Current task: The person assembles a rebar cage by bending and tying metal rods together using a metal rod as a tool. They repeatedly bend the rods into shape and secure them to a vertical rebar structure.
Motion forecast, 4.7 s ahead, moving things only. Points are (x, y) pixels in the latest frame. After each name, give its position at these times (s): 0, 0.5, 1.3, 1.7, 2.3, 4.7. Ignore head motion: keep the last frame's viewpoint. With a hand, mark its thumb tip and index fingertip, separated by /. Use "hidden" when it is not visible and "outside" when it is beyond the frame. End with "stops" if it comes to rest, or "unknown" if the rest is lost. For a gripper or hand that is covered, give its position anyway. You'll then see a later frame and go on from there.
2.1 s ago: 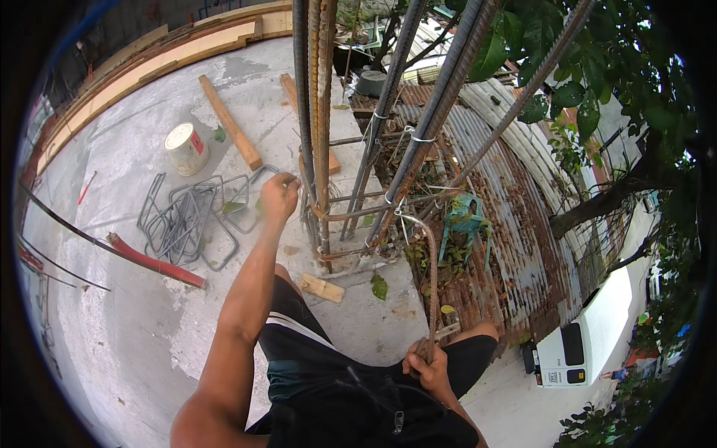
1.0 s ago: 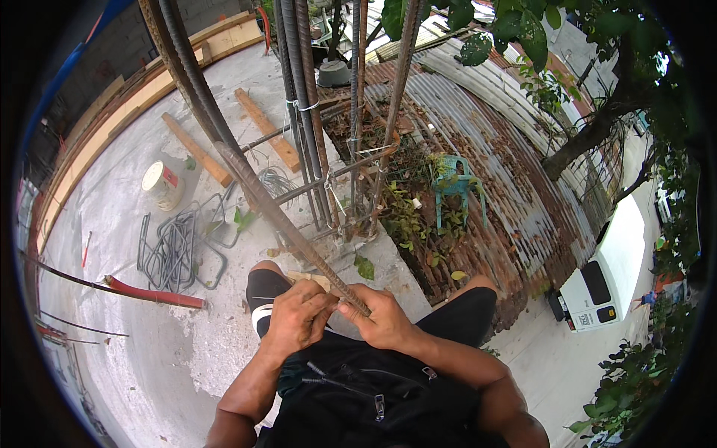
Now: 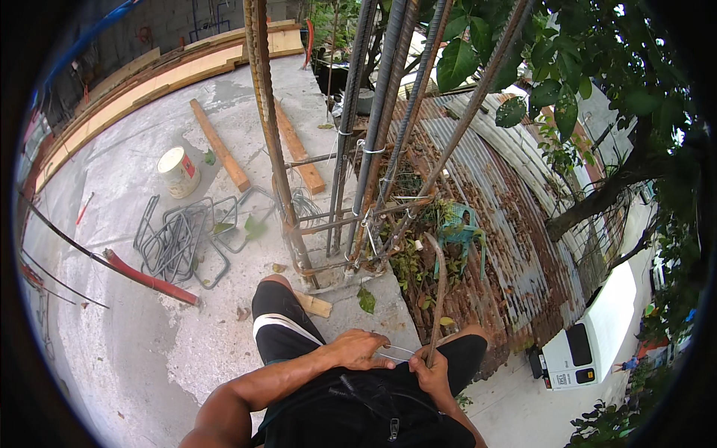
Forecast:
hooked rusty rebar tool: (440, 297) (405, 297) (457, 285) (434, 284) (431, 289) hidden
looped tie wire: (395, 353) (398, 353) (352, 213) (360, 210) (380, 199) hidden
left hand: (393, 365)/(383, 347) (398, 355)/(379, 342) (376, 244)/(343, 224) (378, 251)/(351, 214) (370, 214)/(359, 207) (257, 337)/(265, 338)
right hand: (410, 356)/(413, 362) (406, 364)/(397, 364) (426, 334)/(421, 333) (411, 336)/(407, 337) (407, 310)/(403, 320) unknown

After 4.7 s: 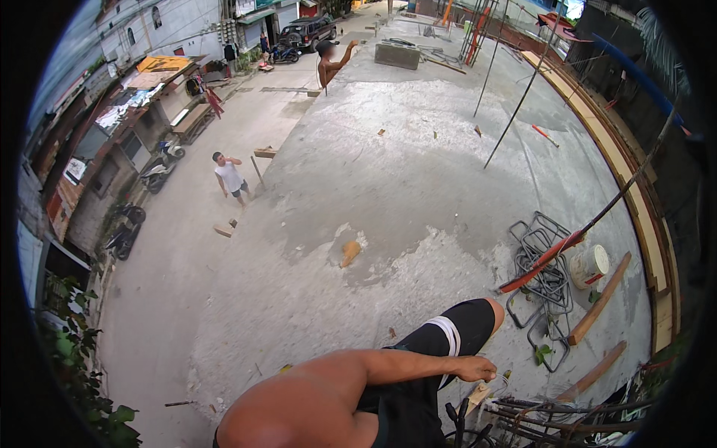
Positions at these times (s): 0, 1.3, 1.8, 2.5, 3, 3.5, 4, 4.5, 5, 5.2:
hooked rusty rebar tool: hidden hidden hidden hidden (525, 423) (514, 408) (547, 381) (525, 408) (518, 392) (515, 396)
looped tie wire: hidden hidden hidden (499, 376) (486, 408) (465, 420) (483, 403) (473, 415) (472, 403) (473, 405)
left hand: (493, 377)/(485, 380) (493, 376)/(483, 379) (494, 376)/(482, 378) (493, 374)/(483, 382) (487, 399)/(471, 407) (472, 406)/(457, 406) (492, 388)/(476, 401) (472, 403)/(451, 407) (474, 398)/(452, 401) (475, 401)/(452, 401)

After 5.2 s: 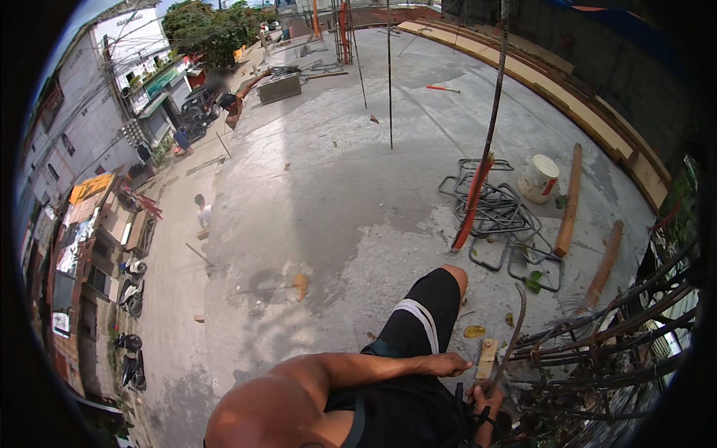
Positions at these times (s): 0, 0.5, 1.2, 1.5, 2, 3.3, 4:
hooked rusty rebar tool: (513, 338) (524, 336) (486, 315) (426, 257) (352, 90) (348, 27) (307, 18)
looped tie wire: (474, 366) (491, 328) (254, 312) (200, 201) (177, 103) hidden (274, 28)
left hand: (472, 362)/(451, 372) (485, 325)/(468, 337) (244, 316)/(246, 344) (185, 376)/(187, 397) (179, 99)/(174, 113) (281, 44)/(280, 46) (273, 27)/(277, 27)
right hand: (477, 384)/(477, 385) (511, 387)/(514, 383) (524, 370)/(526, 373) (468, 289)/(478, 294) (362, 100)/(365, 105) (351, 24)/(355, 26) (313, 15)/(317, 16)

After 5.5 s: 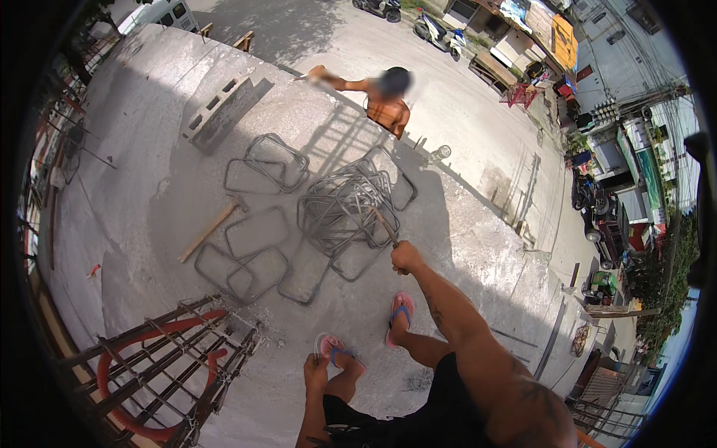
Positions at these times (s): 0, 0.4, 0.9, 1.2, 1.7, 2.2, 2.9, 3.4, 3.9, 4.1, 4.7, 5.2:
hooked rusty rebar tool: (388, 227) (370, 234) (349, 300) (340, 362) (349, 242) (350, 273) (365, 366) (408, 208) (370, 332) (357, 354) (303, 189) (299, 200)
looped tie wire: (322, 346) (322, 326) (348, 377) (337, 389) (321, 406) (330, 395) hidden hidden hidden hidden hidden hidden
tangled bunch of steel stirrups: (345, 211) (340, 215) (330, 282) (324, 331) (332, 359) stops
neat stack of steel stirrups: hidden (338, 193) (338, 193) (338, 193) (338, 193) (338, 220) (353, 329) (353, 328) (353, 328) hidden hidden hidden
small bunch of steel stirrups: (269, 166) (269, 166) (269, 166) (269, 166) (269, 166) (269, 166) (269, 166) (269, 166) (269, 166) (269, 166) (269, 166) (275, 185)
rectangular steel stirrup: (306, 270) (306, 270) (306, 270) (306, 270) (306, 270) (306, 270) (295, 332) stops
rectangular steel stirrup: (390, 177) (390, 177) (390, 177) (390, 177) (390, 177) (390, 177) (390, 177) (384, 176) (349, 295) (320, 304) (300, 326) (300, 326)
thin bent steel rod: hidden hidden (335, 201) (335, 201) (335, 201) (342, 204) (389, 321) (396, 306) stops
left hand: (326, 354)/(325, 358) (331, 334)/(331, 336) (355, 385)/(356, 387) (331, 416)/(333, 418) (327, 410)/(329, 414) (339, 402)/(337, 402) (338, 439)/(336, 442) (389, 406)/(389, 407) (398, 425)/(393, 423) (384, 443)/(386, 442) (374, 387)/(377, 387) (418, 393)/(421, 394)
right hand: (395, 256)/(394, 259) (374, 249)/(372, 254) (359, 316)/(361, 322) (351, 377)/(355, 380) (359, 266)/(360, 270) (362, 289)/(361, 292) (386, 377)/(390, 373) (410, 226)/(410, 230) (384, 336)/(388, 340) (370, 364)/(377, 367) (333, 217)/(331, 210) (317, 213)/(320, 214)

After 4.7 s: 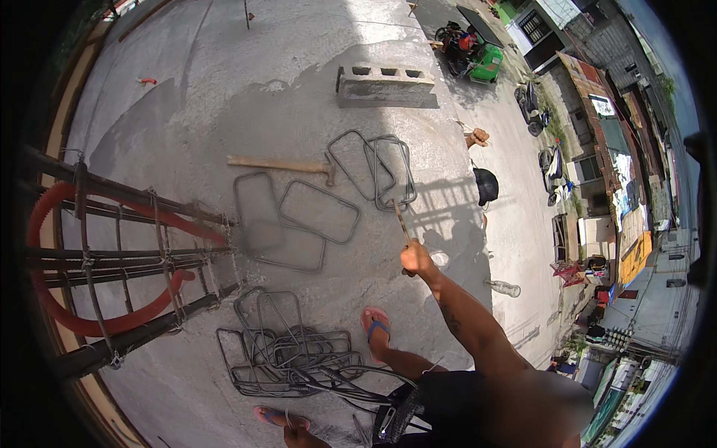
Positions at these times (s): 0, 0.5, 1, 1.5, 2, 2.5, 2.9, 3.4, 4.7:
hooked rusty rebar tool: (402, 224) (387, 227) (300, 389) (291, 323) (326, 291) (300, 402) (283, 309) (313, 271) (352, 442)
small bunch of steel stirrups: (374, 168) (372, 190) (295, 319) (258, 335) stops
rectangular steel stirrup: (319, 211) (319, 211) (319, 211) (319, 211) (308, 250) (281, 361) hidden hidden hidden
rectangular steel stirrup: (285, 245) (285, 245) (285, 245) (285, 245) (288, 261) (278, 368) hidden hidden hidden
rectangular steel stirrup: (258, 209) (258, 209) (258, 209) (258, 209) (258, 209) (258, 209) (258, 209) (281, 240) (316, 420)
left hand: (298, 422)/(299, 422) outside outside outside outside outside outside outside outside
right hand: (404, 271)/(408, 263) (392, 252)/(393, 256) (306, 391)/(306, 396) (314, 349)/(317, 341) (344, 312)/(350, 313) (313, 415)/(317, 419) (312, 337)/(316, 330) (331, 282)/(338, 284) outside

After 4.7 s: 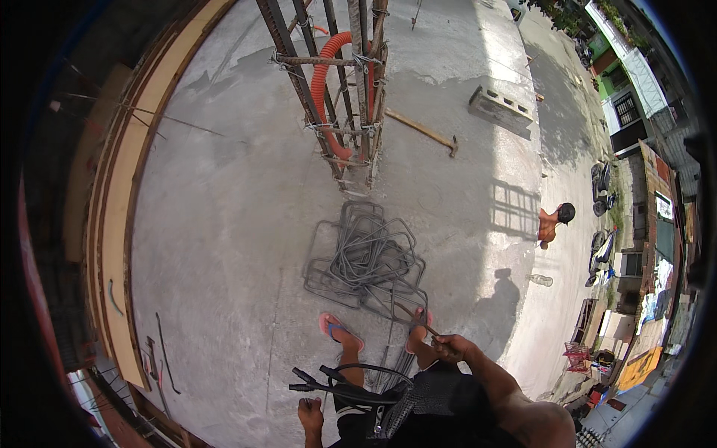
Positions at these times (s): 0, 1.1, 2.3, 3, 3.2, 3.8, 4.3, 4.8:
hooked rusty rebar tool: (420, 324) (281, 228) (346, 28) outside outside outside outside outside
left hand: (316, 401)/(313, 406) (153, 287)/(143, 278) outside outside outside outside outside outside
right hand: (438, 338)/(435, 344) (297, 267)/(308, 260) (319, 29)/(322, 39) outside outside outside outside outside

